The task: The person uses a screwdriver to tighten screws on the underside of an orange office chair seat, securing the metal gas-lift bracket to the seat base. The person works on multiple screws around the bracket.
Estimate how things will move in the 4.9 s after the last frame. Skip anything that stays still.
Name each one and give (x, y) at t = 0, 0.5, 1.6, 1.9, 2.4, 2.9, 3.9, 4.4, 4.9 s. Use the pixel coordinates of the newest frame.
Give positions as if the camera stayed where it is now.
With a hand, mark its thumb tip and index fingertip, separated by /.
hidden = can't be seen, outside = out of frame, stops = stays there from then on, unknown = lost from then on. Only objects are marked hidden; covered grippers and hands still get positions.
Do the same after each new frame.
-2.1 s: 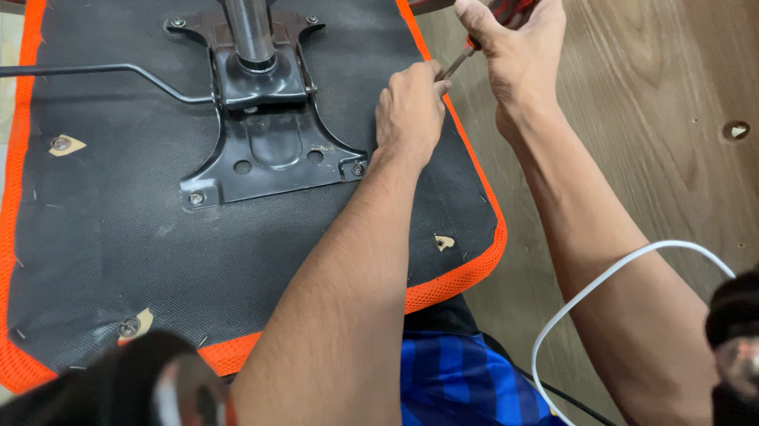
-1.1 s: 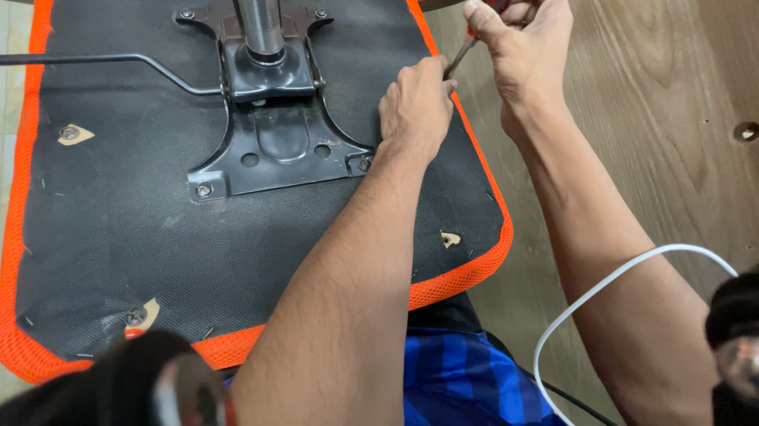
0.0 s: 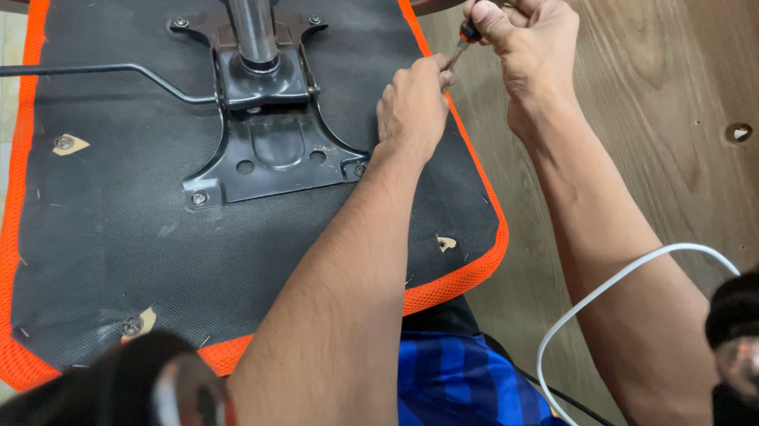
red and black screwdriver: (471, 32) (471, 30) (473, 31) (469, 30) (473, 29) (462, 27) (454, 25) (472, 25) (495, 30)
left hand: (446, 75)/(451, 70) (437, 88)/(446, 84) (443, 79)/(449, 83) (436, 87)/(442, 85) (439, 92)/(446, 71) (436, 85)/(439, 70) (431, 91)/(437, 72) (433, 82)/(439, 83) (413, 117)/(424, 115)
right hand: (473, 4)/(477, 3) (465, 36)/(466, 15) (465, 29)/(464, 13) (460, 30)/(454, 15) (456, 28)/(455, 17) (449, 30)/(448, 21) (452, 23)/(442, 18) (471, 21)/(464, 18) (510, 20)/(506, 10)

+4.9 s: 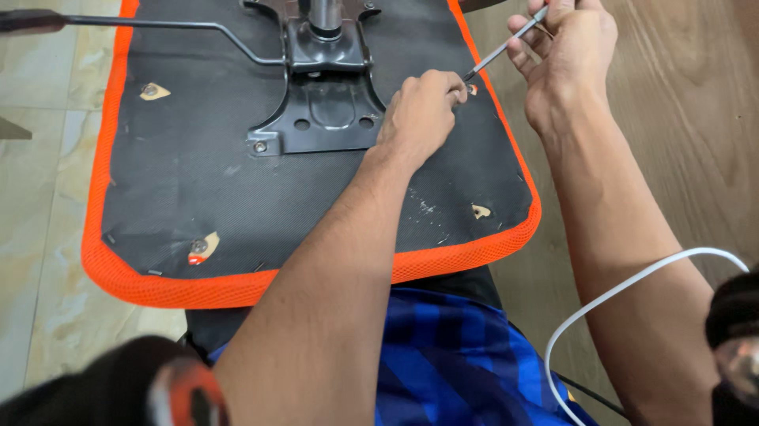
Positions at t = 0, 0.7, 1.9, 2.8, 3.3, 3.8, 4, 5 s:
red and black screwdriver: (540, 15) (474, 31) outside (451, 51) (441, 39) (459, 37) (454, 29) (422, 37)
left hand: (452, 96)/(462, 96) (382, 106)/(389, 104) (484, 0)/outside (420, 108)/(430, 97) (424, 110)/(423, 109) (427, 112)/(426, 116) (422, 114)/(424, 110) (413, 106)/(417, 100)
right hand: (555, 7)/outside (470, 18)/(456, 19) (437, 46)/(429, 36) outside outside outside/(463, 5) outside outside/(428, 2)

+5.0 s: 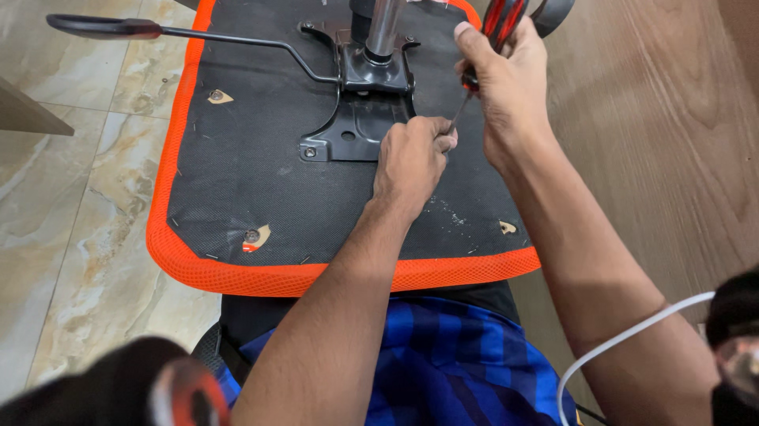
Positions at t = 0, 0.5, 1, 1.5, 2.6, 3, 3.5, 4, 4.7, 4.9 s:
red and black screwdriver: (472, 78) (476, 82) (478, 85) (487, 74) (498, 90) (492, 86) (503, 91) (492, 89) (502, 91) (501, 87)
left hand: (452, 135)/(454, 130) (456, 144)/(454, 147) (465, 150)/(449, 154) (452, 147)/(450, 142) (466, 145)/(470, 139) (464, 148)/(457, 140) (460, 143)/(458, 136) (467, 142)/(467, 134) (466, 146)/(461, 136) (457, 148)/(457, 138)
right hand: (467, 29)/(481, 51) (466, 28)/(481, 45) (458, 39)/(478, 79) (462, 70)/(477, 65) (480, 107)/(482, 71) (466, 110)/(469, 103) (481, 113)/(484, 85) (467, 115)/(472, 97) (477, 110)/(488, 81) (470, 109)/(477, 87)

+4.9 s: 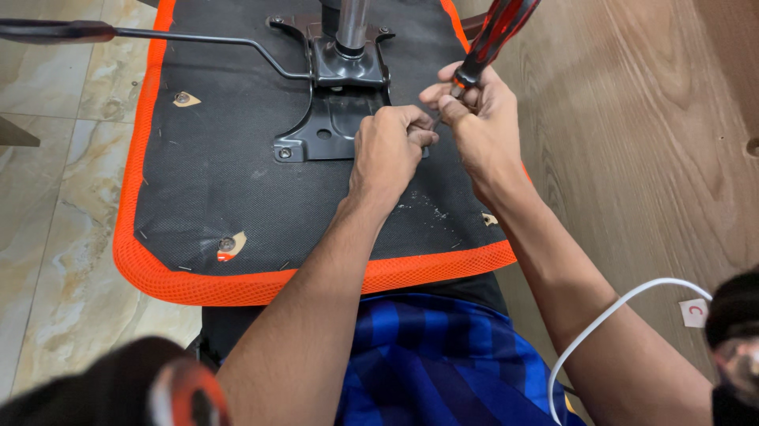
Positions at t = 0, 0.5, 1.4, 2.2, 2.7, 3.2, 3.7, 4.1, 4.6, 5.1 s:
red and black screwdriver: (468, 72) (472, 75) (467, 66) (463, 63) (464, 62) (477, 68) (469, 62) (477, 50) (467, 55) (465, 56)
left hand: (430, 138)/(430, 127) (435, 137)/(436, 130) (432, 135)/(429, 129) (434, 145)/(422, 144) (431, 150)/(423, 141) (428, 142)/(423, 132) (426, 143)/(425, 136) (428, 141)/(428, 131) (433, 152)/(426, 132) (430, 149)/(417, 129)
right hand: (440, 97)/(444, 74) (447, 98)/(452, 69) (440, 73)/(448, 70) (448, 72)/(454, 50) (446, 74)/(455, 48) (454, 71)/(472, 50) (441, 69)/(457, 54) (455, 69)/(458, 44) (455, 72)/(461, 32) (454, 66)/(462, 38)

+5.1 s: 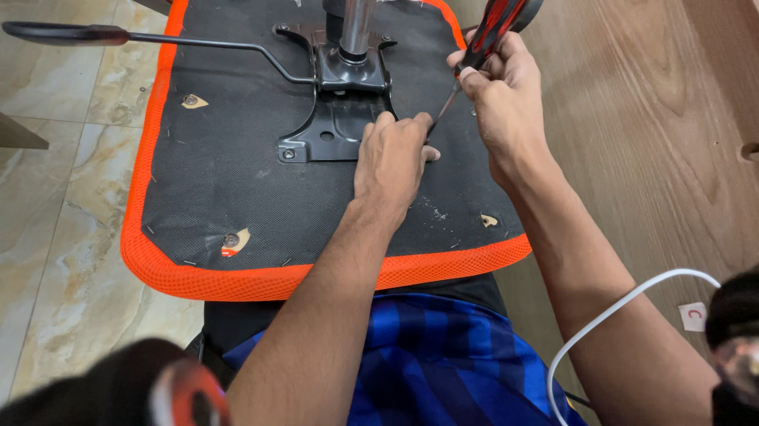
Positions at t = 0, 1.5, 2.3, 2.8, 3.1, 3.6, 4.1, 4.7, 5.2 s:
left hand: (436, 153)/(424, 133) (437, 134)/(444, 121) (445, 131)/(438, 119) (445, 130)/(440, 125) (438, 129)/(443, 124) (433, 135)/(438, 129) (432, 139)/(439, 134) (437, 138)/(444, 126) (436, 141)/(435, 132)
right hand: (461, 71)/(469, 44) (456, 71)/(458, 48) (468, 66)/(487, 39) (464, 70)/(478, 39) (448, 64)/(464, 45) (434, 67)/(453, 49) (451, 60)/(464, 41) (471, 67)/(478, 29) (470, 67)/(485, 20)

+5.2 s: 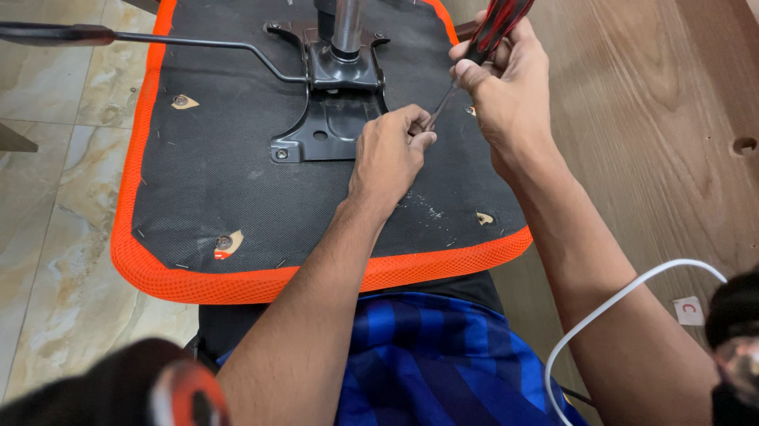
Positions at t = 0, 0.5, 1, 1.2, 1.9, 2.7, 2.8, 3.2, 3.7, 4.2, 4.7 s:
right hand: (463, 67)/(477, 20) (455, 64)/(468, 33) (454, 63)/(468, 34) (451, 60)/(463, 33) (445, 63)/(457, 48) (462, 62)/(465, 29) (453, 59)/(460, 33) (451, 63)/(461, 30) (452, 59)/(460, 39) (451, 55)/(464, 37) (457, 62)/(463, 32)

